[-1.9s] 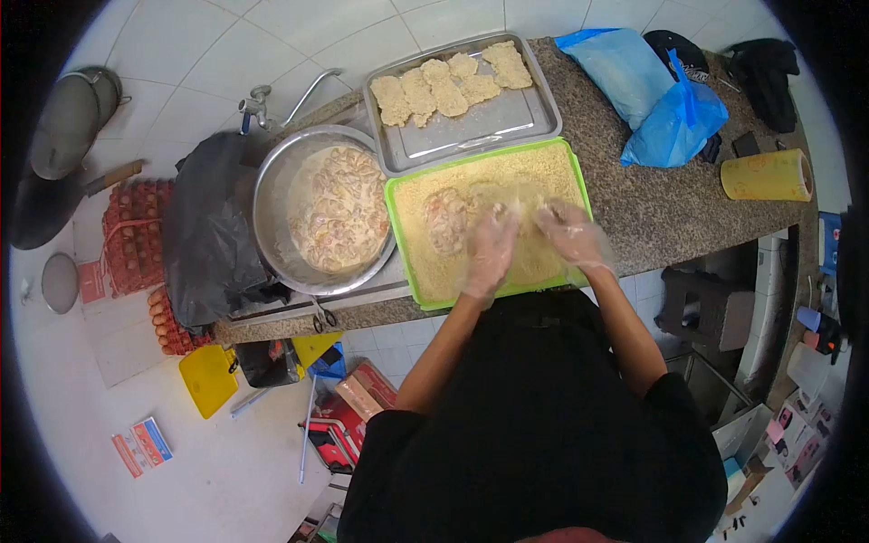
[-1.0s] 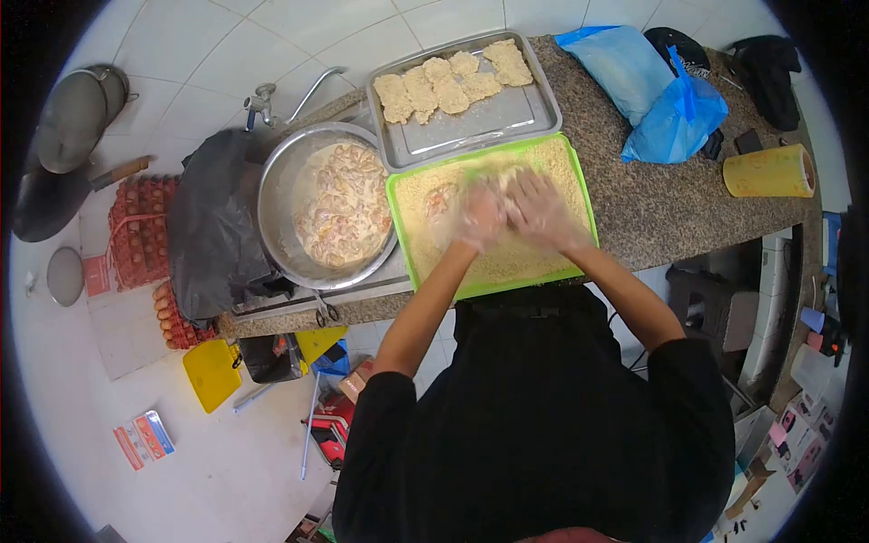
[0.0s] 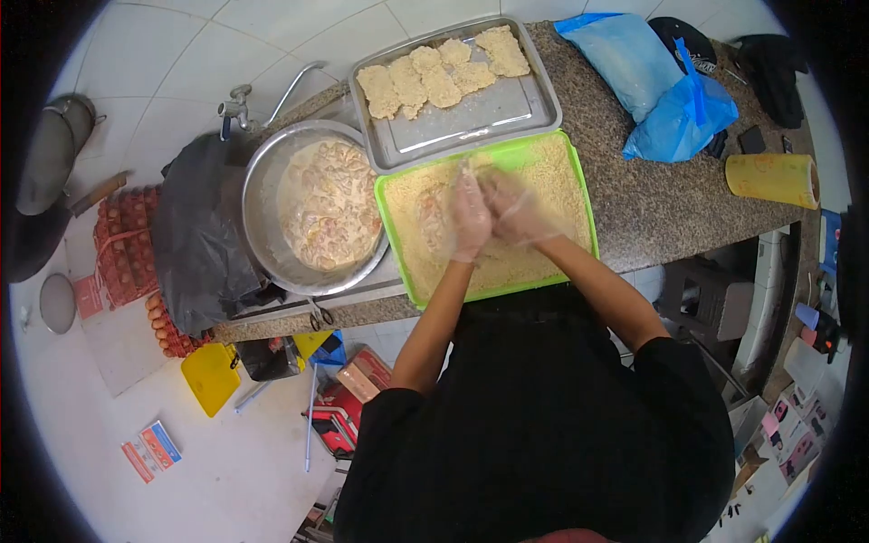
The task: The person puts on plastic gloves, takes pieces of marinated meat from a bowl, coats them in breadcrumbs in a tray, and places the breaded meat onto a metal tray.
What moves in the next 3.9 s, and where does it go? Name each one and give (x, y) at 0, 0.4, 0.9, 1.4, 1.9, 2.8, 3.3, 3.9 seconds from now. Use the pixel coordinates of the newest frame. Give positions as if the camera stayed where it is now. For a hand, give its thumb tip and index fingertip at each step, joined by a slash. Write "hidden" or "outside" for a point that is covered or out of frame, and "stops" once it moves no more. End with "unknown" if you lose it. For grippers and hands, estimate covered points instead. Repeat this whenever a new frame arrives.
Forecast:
left hand: (480, 183)/(472, 163) (507, 211)/(497, 188) (511, 205)/(492, 178) (541, 225)/(540, 200) (486, 234)/(479, 210) (504, 186)/(493, 165) (511, 237)/(501, 206) (512, 203)/(493, 175)
right hand: (486, 206)/(483, 184) (518, 214)/(523, 184) (519, 195)/(528, 165) (565, 225)/(573, 209) (556, 229)/(570, 203) (519, 180)/(522, 163) (521, 242)/(523, 209) (512, 209)/(520, 179)

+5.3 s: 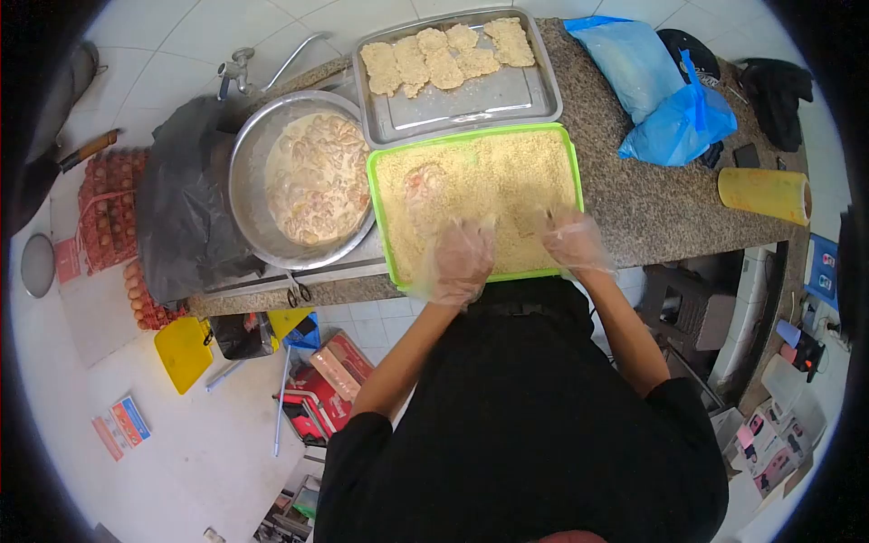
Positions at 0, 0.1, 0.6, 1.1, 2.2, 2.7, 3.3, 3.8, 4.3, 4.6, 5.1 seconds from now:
left hand: (498, 238)/(480, 234) (490, 259)/(472, 268) (505, 214)/(497, 194) (501, 189)/(486, 160) (482, 213)/(479, 188) (507, 235)/(499, 238) (493, 203)/(480, 177) (496, 246)/(500, 214) (500, 197)/(486, 167) (501, 198)/(487, 169) (502, 202)/(491, 178)
right hand: (539, 218)/(548, 217) (543, 239)/(553, 243) (528, 224)/(530, 201) (505, 185)/(515, 152) (526, 218)/(521, 189) (526, 225)/(528, 221) (514, 211)/(523, 183) (517, 252)/(513, 226) (502, 188)/(510, 164) (502, 197)/(509, 173) (503, 197)/(507, 172)

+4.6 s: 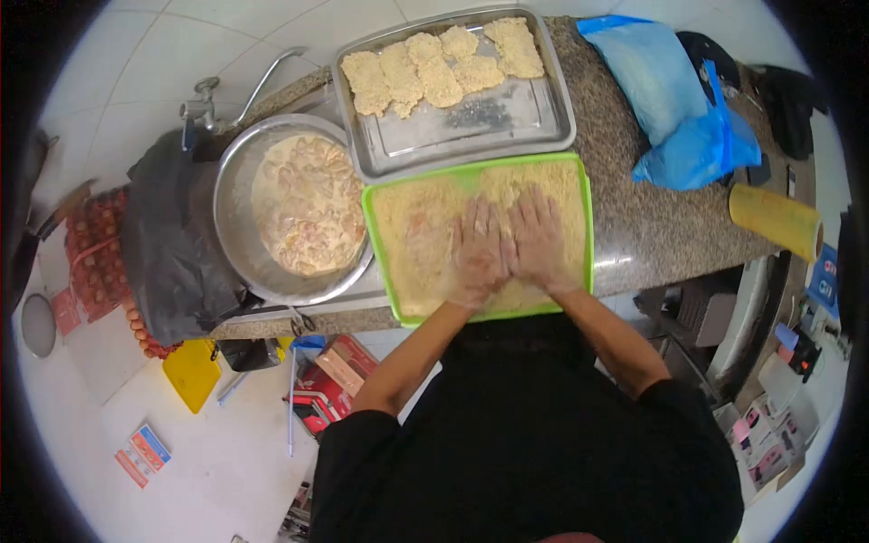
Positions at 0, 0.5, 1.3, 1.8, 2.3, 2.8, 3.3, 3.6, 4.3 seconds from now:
breaded meat cutlet: hidden hidden (479, 257) (478, 219) (394, 157) (376, 143) stops
breaded meat cutlet: hidden hidden (526, 229) (526, 187) (429, 144) (416, 130) stops
pink marinated meat piece: (424, 232) (424, 232) (424, 232) (424, 232) (424, 232) (424, 232) (421, 214) (437, 251) (464, 218)
crumb-dusted marinated meat piece: hidden hidden hidden hidden hidden hidden (444, 206) (464, 222) (502, 207)
left hand: (508, 236)/(492, 204) (508, 240)/(496, 212) (484, 254)/(495, 223) (470, 220)/(489, 180) (375, 154)/(387, 133) (379, 118)/(381, 102) (428, 237)/(415, 230) (424, 243)/(429, 230) (464, 271)/(456, 272)
right hand: (508, 236)/(516, 206) (509, 237)/(514, 208) (538, 255)/(543, 221) (540, 208)/(529, 163) (428, 159)/(422, 125) (405, 112)/(391, 86) (427, 226)/(456, 213) (451, 229)/(457, 216) (528, 254)/(543, 251)

